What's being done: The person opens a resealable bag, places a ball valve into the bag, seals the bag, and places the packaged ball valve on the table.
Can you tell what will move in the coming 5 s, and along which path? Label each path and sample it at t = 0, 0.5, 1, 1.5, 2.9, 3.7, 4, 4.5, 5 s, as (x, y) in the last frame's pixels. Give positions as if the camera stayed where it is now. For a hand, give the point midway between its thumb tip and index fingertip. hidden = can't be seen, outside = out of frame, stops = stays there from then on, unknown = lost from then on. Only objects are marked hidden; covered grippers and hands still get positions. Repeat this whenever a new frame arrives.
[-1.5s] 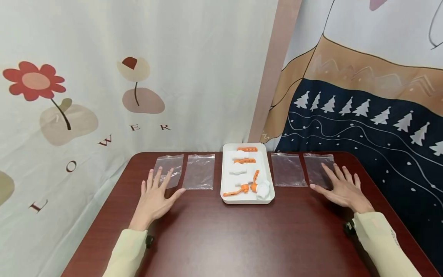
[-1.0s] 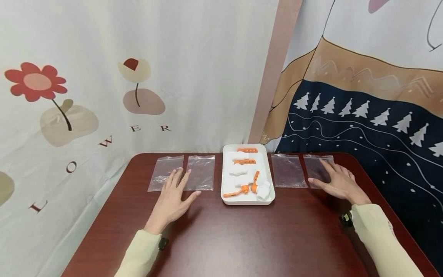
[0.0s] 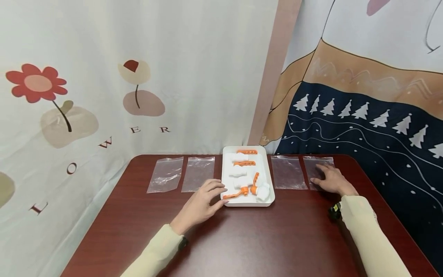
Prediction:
clear resealable plastic bag: (321, 172) (322, 173) (323, 175) (323, 180) (327, 189) stops
right hand: (310, 173) (310, 177) (310, 179) (311, 184) (320, 187) (330, 171) (325, 176) (325, 176) (331, 172)

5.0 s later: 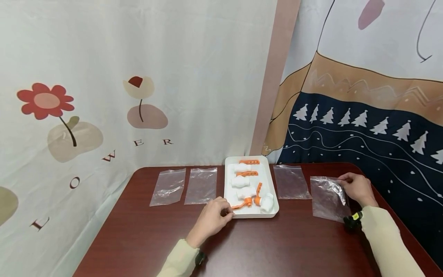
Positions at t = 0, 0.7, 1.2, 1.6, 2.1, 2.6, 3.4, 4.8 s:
clear resealable plastic bag: (330, 199) (332, 192) (325, 188) (315, 186) (299, 188) (284, 197) (260, 217) (251, 218)
left hand: (227, 216) (227, 216) (226, 216) (226, 216) (228, 215) (232, 198) (246, 193) (243, 203)
right hand: (335, 181) (339, 170) (332, 166) (322, 164) (306, 167) (288, 174) (256, 193) (252, 196)

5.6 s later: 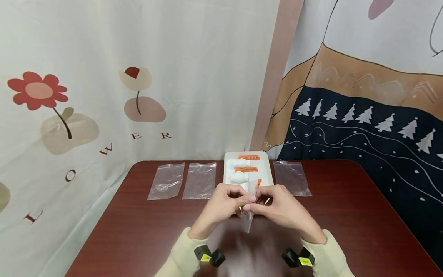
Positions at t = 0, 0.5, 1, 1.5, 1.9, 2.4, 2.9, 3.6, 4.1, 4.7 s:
clear resealable plastic bag: (248, 211) (249, 211) (250, 212) (250, 213) (250, 208) (253, 211) (254, 208) (254, 209) (256, 212) (274, 207)
left hand: (248, 202) (247, 201) (245, 203) (245, 205) (239, 201) (244, 202) (241, 200) (228, 210) (235, 203) (231, 194)
right hand: (242, 209) (246, 205) (245, 205) (249, 207) (252, 203) (248, 204) (250, 204) (266, 205) (258, 200) (276, 188)

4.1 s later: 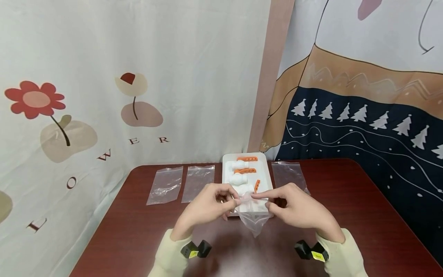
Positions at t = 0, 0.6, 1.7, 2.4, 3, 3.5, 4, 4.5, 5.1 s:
clear resealable plastic bag: (254, 214) (272, 208) (287, 202) (285, 206) (283, 207) stops
white ball valve with orange handle: hidden (243, 198) (243, 198) (244, 196) (243, 197) (243, 193) (244, 186) (243, 180) (241, 173)
left hand: (233, 205) (229, 196) (243, 192) (244, 193) (242, 198) (241, 190) (241, 179) (237, 172) (235, 165)
right hand: (256, 201) (274, 189) (287, 183) (283, 186) (283, 187) (282, 187) stops

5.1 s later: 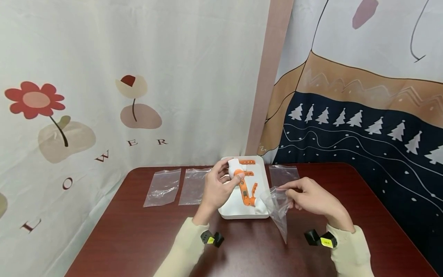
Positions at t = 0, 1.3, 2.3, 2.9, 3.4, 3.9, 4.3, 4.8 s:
clear resealable plastic bag: (277, 212) (272, 217) (272, 216) (273, 215) (276, 215) (273, 214) (273, 216) (261, 218)
white ball valve with orange handle: (238, 175) (263, 191) (269, 199) (268, 201) (269, 202) (269, 211) (272, 217) (260, 218)
left hand: (233, 167) (256, 185) (264, 195) (265, 198) (265, 200) (263, 204) (261, 197) (251, 195)
right hand: (276, 192) (267, 194) (267, 193) (267, 192) (266, 192) (265, 192) (263, 194) (257, 200)

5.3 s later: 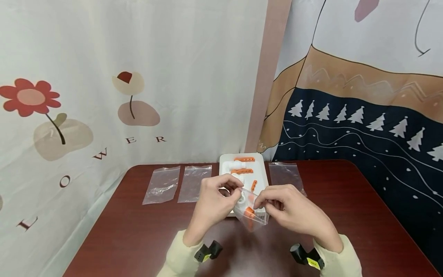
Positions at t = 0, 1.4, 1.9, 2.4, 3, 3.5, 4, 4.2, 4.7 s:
clear resealable plastic bag: (251, 210) (248, 206) (252, 202) (253, 196) (254, 197) (253, 199) (253, 199) (252, 196) (249, 206)
white ball valve with orange handle: (247, 209) (247, 211) (252, 208) (251, 203) (252, 203) (255, 204) (251, 204) (250, 201) (249, 210)
left hand: (235, 190) (221, 196) (224, 195) (232, 188) (230, 185) (230, 189) (229, 187) (234, 183) (242, 188)
right hand: (257, 207) (254, 197) (260, 192) (266, 184) (265, 181) (263, 184) (264, 183) (267, 181) (254, 193)

